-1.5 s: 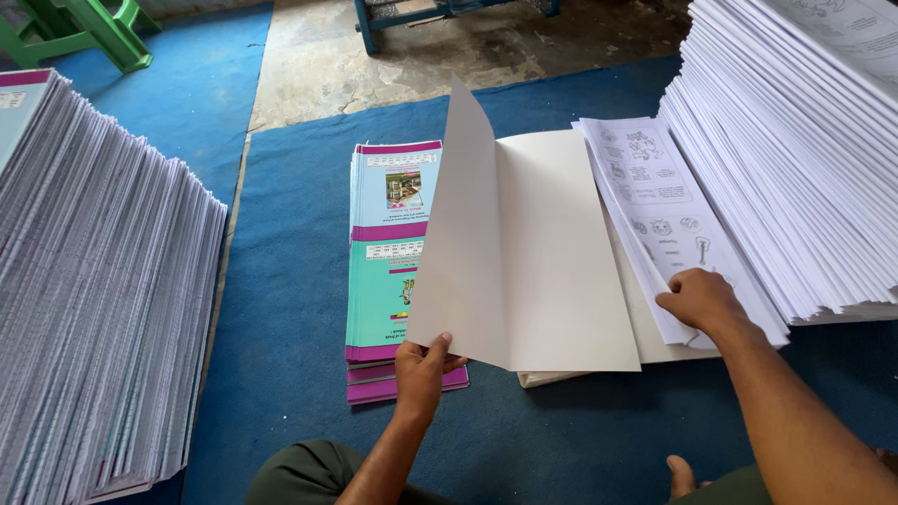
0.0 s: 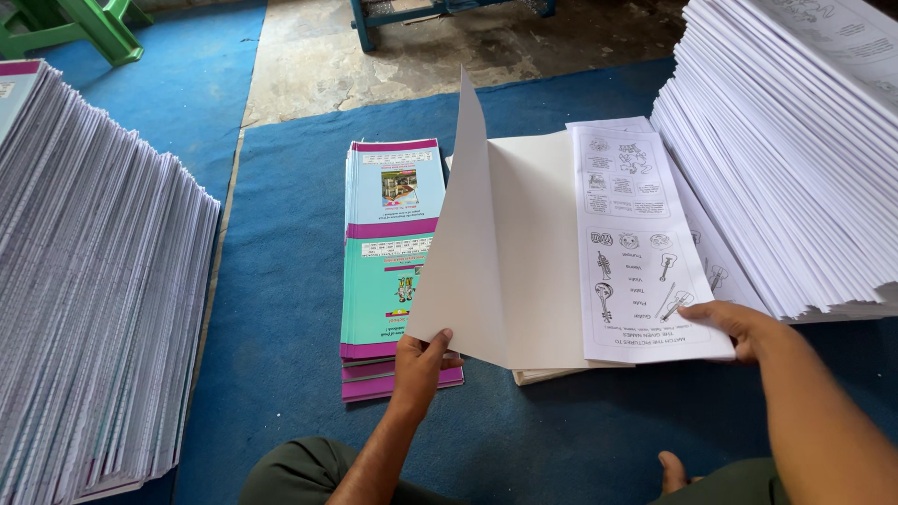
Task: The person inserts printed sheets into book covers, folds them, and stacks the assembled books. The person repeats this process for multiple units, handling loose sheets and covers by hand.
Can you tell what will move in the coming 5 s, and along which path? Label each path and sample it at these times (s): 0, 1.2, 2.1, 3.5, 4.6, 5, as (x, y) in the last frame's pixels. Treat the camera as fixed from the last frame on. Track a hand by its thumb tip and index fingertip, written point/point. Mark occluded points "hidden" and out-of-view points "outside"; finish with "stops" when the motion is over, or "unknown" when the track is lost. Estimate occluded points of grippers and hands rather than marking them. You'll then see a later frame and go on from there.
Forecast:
teal and purple book cover: (494, 252) (511, 230) (536, 223) (546, 250) (596, 158) (596, 171)
bundle of printed sheets: (640, 241) (564, 236) hidden hidden hidden hidden
left hand: (444, 329)/(448, 326) (492, 333)/(501, 308) (498, 307)/(498, 301) (509, 333)/(506, 329) (532, 206)/(540, 195) (535, 209)/(528, 196)
right hand: (676, 310)/(685, 322) (596, 295)/(595, 282) (597, 283)/(588, 273) (584, 285)/(584, 270) (631, 205)/(645, 190) (625, 218)/(648, 173)

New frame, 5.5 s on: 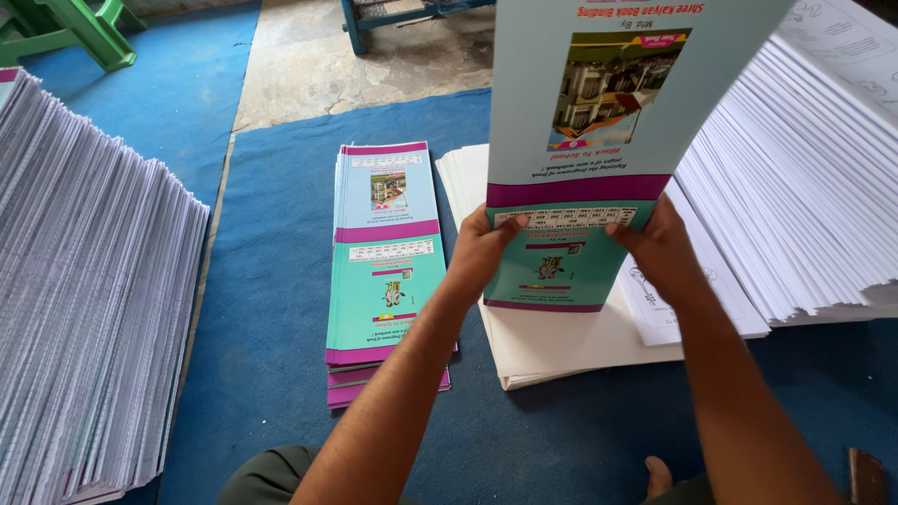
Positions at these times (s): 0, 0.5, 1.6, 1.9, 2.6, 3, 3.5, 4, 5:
teal and purple book cover: (578, 175) (584, 175) (501, 228) (431, 249) (98, 253) outside outside outside outside
left hand: (524, 216)/(530, 209) (522, 233)/(519, 223) (453, 259)/(454, 248) (379, 278)/(386, 268) (59, 274)/(74, 270) outside outside outside outside
right hand: (607, 225)/(620, 193) (614, 222)/(626, 187) (563, 284)/(557, 261) (504, 305)/(497, 284) (239, 276)/(250, 249) (70, 288)/(89, 265) outside/(7, 273) (6, 339)/(40, 313) (16, 358)/(98, 274)

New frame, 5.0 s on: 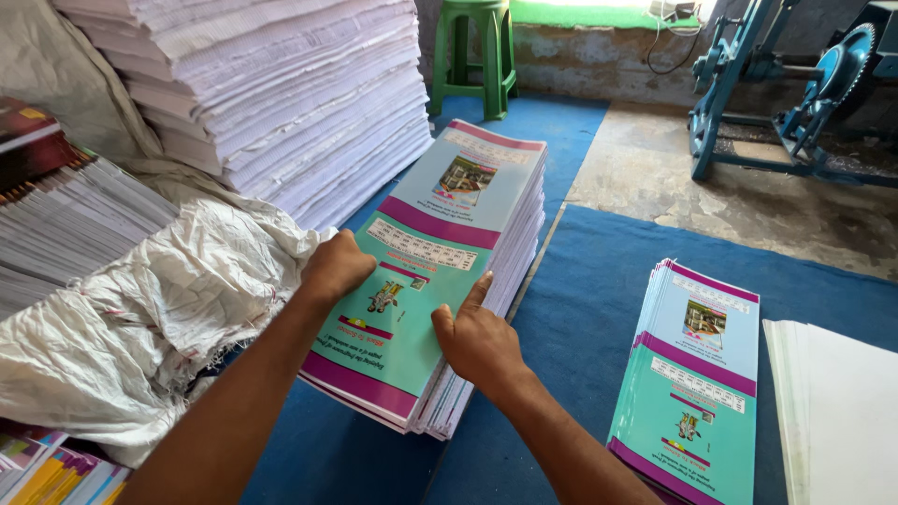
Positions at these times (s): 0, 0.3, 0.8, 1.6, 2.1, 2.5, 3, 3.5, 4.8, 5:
teal and purple book cover: (425, 252) (428, 252) (423, 267) (676, 235) stops
teal and purple book cover: (693, 373) (693, 373) (693, 373) (693, 373) (700, 383) (700, 383) (702, 386) (758, 414) outside outside
left hand: (366, 262)/(352, 250) (364, 261)/(350, 246) (464, 221)/(458, 202) (624, 395)/(633, 390) (590, 428)/(586, 402) (596, 432)/(583, 402) (607, 432)/(608, 419) (632, 458)/(630, 440) outside outside
right hand: (443, 310)/(497, 280) (443, 306)/(495, 278) (519, 279)/(531, 275) (663, 447)/(673, 453) (684, 501)/(709, 491) (682, 502)/(702, 497) (711, 486)/(715, 499) (785, 488)/(767, 485) outside outside

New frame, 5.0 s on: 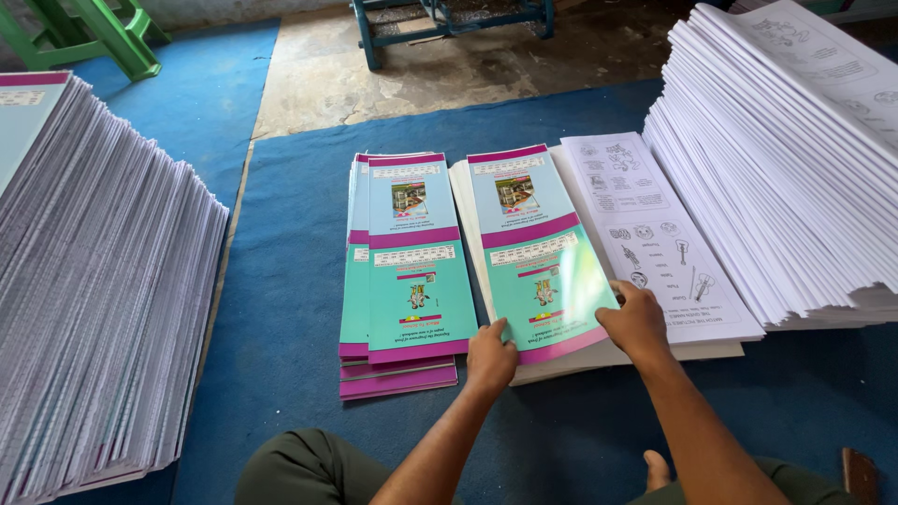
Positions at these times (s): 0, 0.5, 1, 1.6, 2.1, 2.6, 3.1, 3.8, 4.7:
teal and purple book cover: (533, 247) (527, 238) (498, 235) (513, 238) (500, 251) stops
bundle of printed sheets: (651, 230) (651, 230) (651, 230) (651, 230) (651, 230) (651, 230) (649, 231) (648, 231) (615, 251)
left hand: (511, 341)/(503, 317) (555, 279)/(550, 304) (550, 262)/(555, 272) (521, 271)/(528, 280) (409, 290)/(417, 287) (406, 314)/(409, 304) (413, 313)/(413, 302) (420, 313)/(420, 301) (427, 318)/(422, 306)
right hand: (602, 312)/(611, 284) (584, 291)/(585, 267) (558, 287)/(542, 276) (581, 299)/(578, 290) (605, 324)/(613, 298) (617, 330)/(619, 320) (638, 328)/(653, 316) (643, 297)/(655, 302) (629, 319)/(654, 334)

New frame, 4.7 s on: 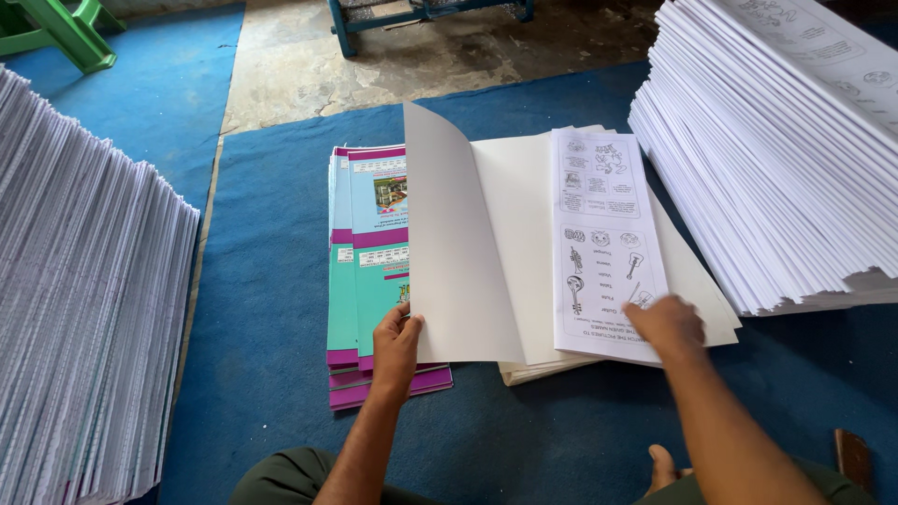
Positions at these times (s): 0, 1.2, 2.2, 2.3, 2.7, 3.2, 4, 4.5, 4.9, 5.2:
teal and purple book cover: (494, 250) (489, 251) (460, 243) (461, 243) (460, 243) (463, 241) (537, 232) (530, 238) (539, 242) (559, 238)
bundle of printed sheets: (606, 241) (605, 238) (545, 236) (544, 236) (545, 239) (544, 241) hidden hidden hidden hidden
left hand: (417, 318)/(411, 305) (414, 321)/(413, 308) (411, 316)/(412, 301) (411, 317)/(411, 301) (414, 315)/(415, 298) (402, 299)/(441, 303) (510, 322)/(511, 306) (496, 312)/(482, 301) (507, 322)/(500, 307) (532, 326)/(527, 311)
right hand: (622, 309)/(646, 323) (638, 299)/(634, 312) (589, 294)/(591, 278) (590, 294)/(594, 278) (589, 295)/(591, 280) (586, 295)/(588, 280) (590, 301)/(594, 282) (571, 311)/(576, 304) (596, 249)/(584, 271) (586, 250)/(583, 241)

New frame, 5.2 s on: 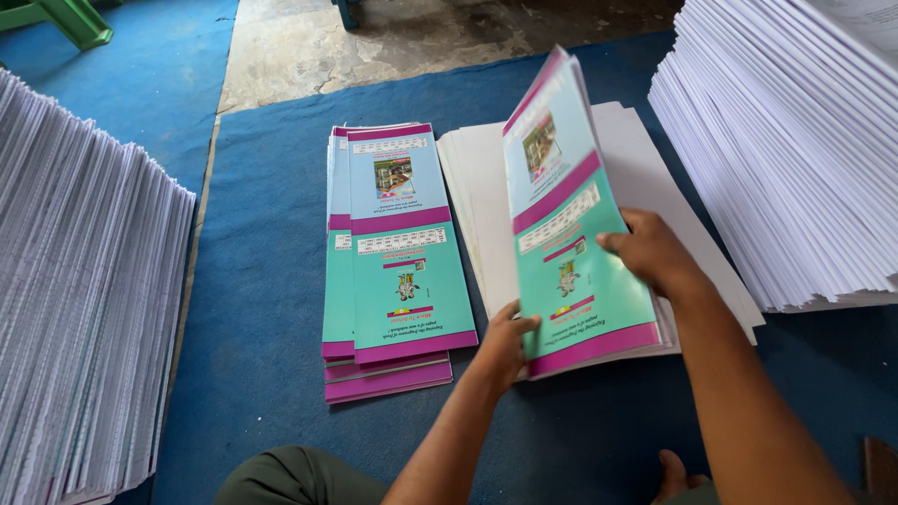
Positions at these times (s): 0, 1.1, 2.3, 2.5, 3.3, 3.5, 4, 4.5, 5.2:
teal and purple book cover: (568, 224) (547, 242) (466, 228) (410, 230) (87, 228) outside outside outside outside
left hand: (538, 316)/(534, 300) (503, 278)/(508, 280) (416, 265)/(412, 255) (358, 262)/(358, 250) outside/(28, 251) outside outside outside outside
right hand: (597, 237)/(595, 228) (589, 252)/(586, 249) (511, 264)/(512, 247) (461, 254)/(465, 233) (164, 239)/(181, 207) (65, 266)/(90, 231) outside outside/(36, 306) outside/(59, 274)

